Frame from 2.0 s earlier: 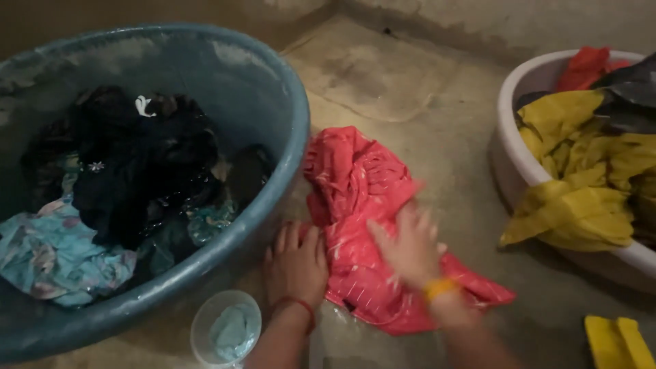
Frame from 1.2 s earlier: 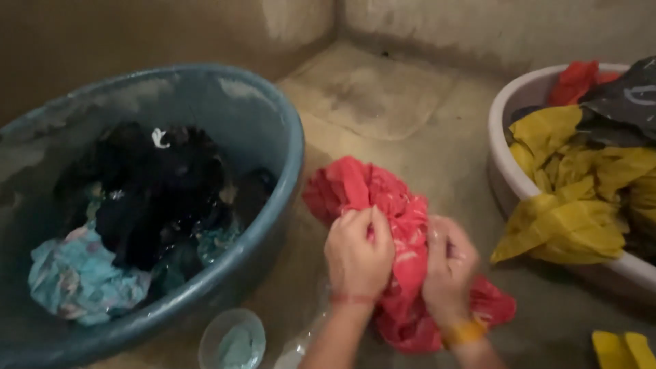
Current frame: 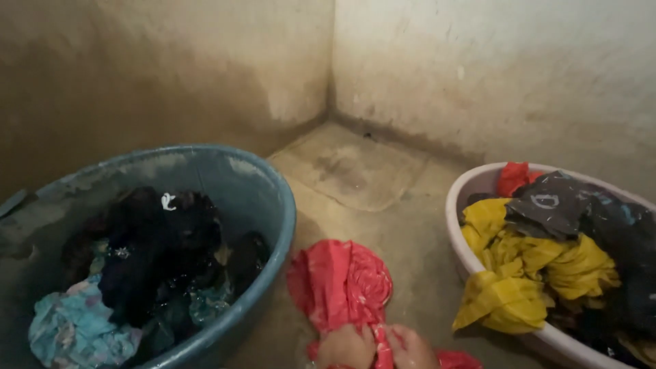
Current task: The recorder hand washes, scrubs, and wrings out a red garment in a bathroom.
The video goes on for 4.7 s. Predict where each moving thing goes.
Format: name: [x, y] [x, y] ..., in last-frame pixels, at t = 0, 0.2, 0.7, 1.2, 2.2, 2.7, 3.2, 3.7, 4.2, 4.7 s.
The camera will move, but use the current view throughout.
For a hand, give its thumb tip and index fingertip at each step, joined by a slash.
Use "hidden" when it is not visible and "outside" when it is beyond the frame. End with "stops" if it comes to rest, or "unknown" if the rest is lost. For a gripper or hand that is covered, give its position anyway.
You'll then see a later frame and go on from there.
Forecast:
red garment with white print: [348, 302] [374, 302] [361, 308] [363, 310] [375, 327] [368, 309] [368, 298] [351, 274] [357, 273] [353, 259]
left hand: [359, 318]/[348, 326] [374, 297]/[363, 287] [372, 340]/[354, 305] [363, 367]/[351, 311] outside/[352, 306] [358, 304]/[348, 302] [350, 312]/[349, 295] [323, 274]/[321, 264] [350, 286]/[331, 267] [345, 278]/[324, 246]
right hand: [383, 329]/[384, 321] [431, 262]/[429, 266] [381, 334]/[396, 307] [389, 332]/[387, 313] [426, 352]/[402, 306] [387, 317]/[390, 294] [384, 284]/[385, 275] [354, 307]/[366, 276] [376, 295]/[380, 260] [361, 281]/[370, 240]

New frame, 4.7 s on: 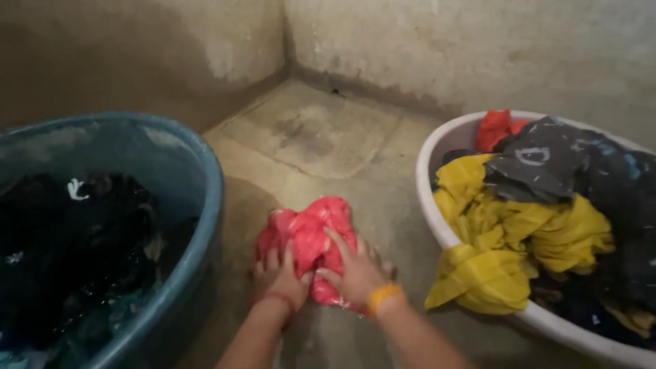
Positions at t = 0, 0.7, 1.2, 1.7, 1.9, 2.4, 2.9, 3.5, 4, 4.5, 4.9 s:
red garment with white print: [313, 246] [320, 264] [336, 237] [334, 253] [351, 272] [332, 279] [332, 250] [335, 264] [325, 247] [332, 275] [338, 267]
left hand: [307, 266]/[280, 233] [311, 273]/[293, 262] [298, 252]/[285, 228] [296, 230]/[285, 216] [321, 272]/[310, 257] [314, 292]/[289, 271] [296, 225]/[283, 222] [311, 251]/[294, 229] [283, 236]/[270, 221] [296, 257]/[280, 235] [304, 250]/[296, 248]
right hand: [320, 274]/[329, 225] [338, 277]/[342, 246] [328, 270]/[335, 230] [353, 190]/[362, 181] [338, 267]/[349, 264] [331, 277]/[337, 267] [343, 195]/[349, 192] [318, 237]/[334, 216] [341, 230]/[353, 213] unknown

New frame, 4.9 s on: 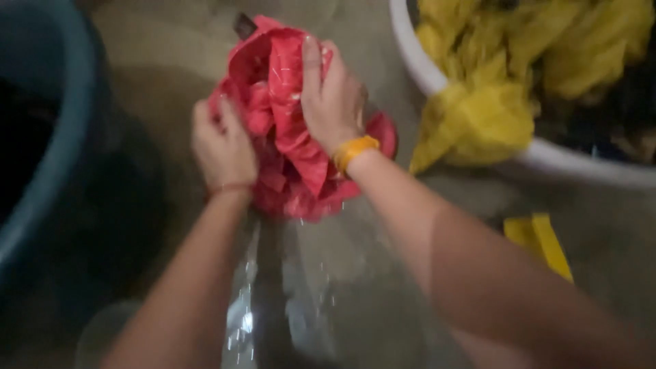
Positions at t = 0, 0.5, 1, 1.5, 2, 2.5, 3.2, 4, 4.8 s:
red garment with white print: [289, 123] [286, 132] [290, 137] [282, 132] [268, 100] [251, 142] [287, 183] [268, 142] [309, 200]
left hand: [240, 106]/[231, 108] [247, 115]/[230, 103] [258, 121]/[239, 107] [243, 134]/[202, 107] [181, 41]/[231, 56] [207, 112]/[221, 123] [236, 103]/[223, 116] [248, 127]/[237, 124] [247, 146]/[246, 161]
right hand: [299, 55]/[305, 64] [263, 58]/[286, 78] [278, 69]/[290, 84] [298, 110]/[309, 87] [281, 11]/[254, 42] [255, 90]/[289, 107] [261, 101]/[267, 102] [262, 110]/[286, 104] [290, 111]/[308, 121]

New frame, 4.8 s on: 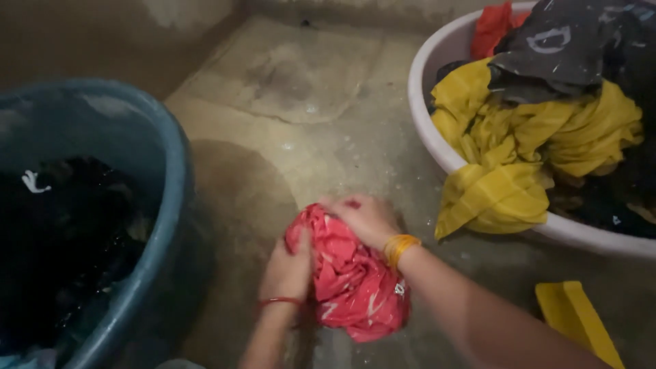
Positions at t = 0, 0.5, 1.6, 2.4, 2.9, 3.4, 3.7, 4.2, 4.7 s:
red garment with white print: [346, 275] [319, 213] [325, 260] [338, 242] [340, 250] [326, 253] [328, 249] [330, 263] [303, 153]
left hand: [294, 226]/[289, 237] [292, 210]/[283, 200] [281, 238]/[262, 243] [294, 178]/[296, 205] [278, 212]/[270, 215] [289, 223]/[289, 220] [285, 231]/[287, 241] [272, 226]/[280, 244] outside
right hand: [332, 197]/[345, 203] [325, 189]/[337, 194] [325, 208]/[339, 190] [326, 182]/[347, 195] [359, 184]/[365, 187] [315, 198]/[322, 204] [320, 201]/[337, 213] [320, 217]/[330, 211] [359, 6]/[383, 40]

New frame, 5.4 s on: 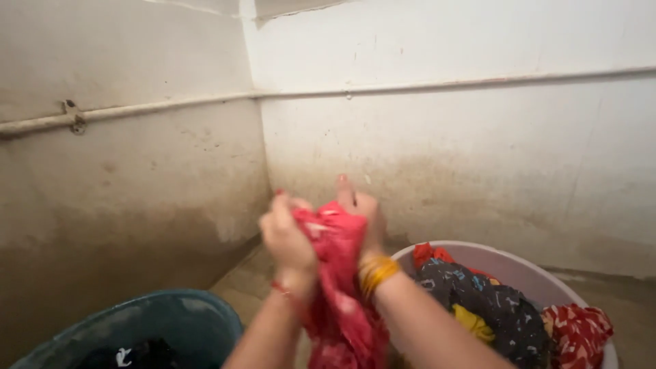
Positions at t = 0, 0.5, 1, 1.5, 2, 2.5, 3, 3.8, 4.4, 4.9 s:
red garment with white print: [338, 282] [331, 248] [326, 232] [340, 238] [350, 257] [355, 263] [316, 256] [311, 232] [317, 292] [320, 301]
left hand: [280, 194]/[309, 214] [274, 156]/[303, 170] [259, 137]/[289, 150] [198, 16]/[253, 62] [331, 227]/[278, 99] [238, 183]/[237, 173] [260, 150]/[269, 141] [266, 157]/[282, 147] [244, 175]/[269, 174] [237, 188]/[265, 190]
right hand: [349, 180]/[344, 213] [343, 145]/[342, 183] [336, 138]/[334, 169] [328, 104]/[342, 102] [372, 10]/[367, 28] [388, 90]/[393, 99] [306, 121]/[310, 124] [313, 147]/[325, 137] [300, 167]/[301, 178] [313, 172]/[320, 191]

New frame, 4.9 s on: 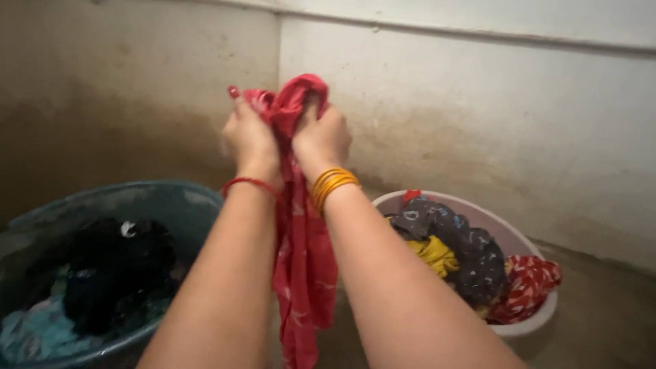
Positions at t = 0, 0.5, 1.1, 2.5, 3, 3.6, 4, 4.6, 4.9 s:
red garment with white print: [299, 215] [299, 232] [288, 222] [287, 197] [288, 200] [297, 195] [287, 206] [287, 211] [290, 194]
left hand: [236, 95]/[262, 106] [233, 106]/[260, 111] [234, 101]/[253, 102] [227, 84]/[260, 99] [231, 89]/[260, 102] [248, 87]/[272, 115] [220, 87]/[255, 96] [207, 80]/[238, 101] [222, 85]/[250, 100]
right hand: [312, 92]/[314, 116] [283, 99]/[289, 124] [271, 100]/[277, 131] [296, 115]/[300, 129] [301, 117]/[307, 130] [320, 107]/[317, 133] [266, 85]/[273, 127] [268, 87]/[278, 143] [293, 96]/[303, 149]

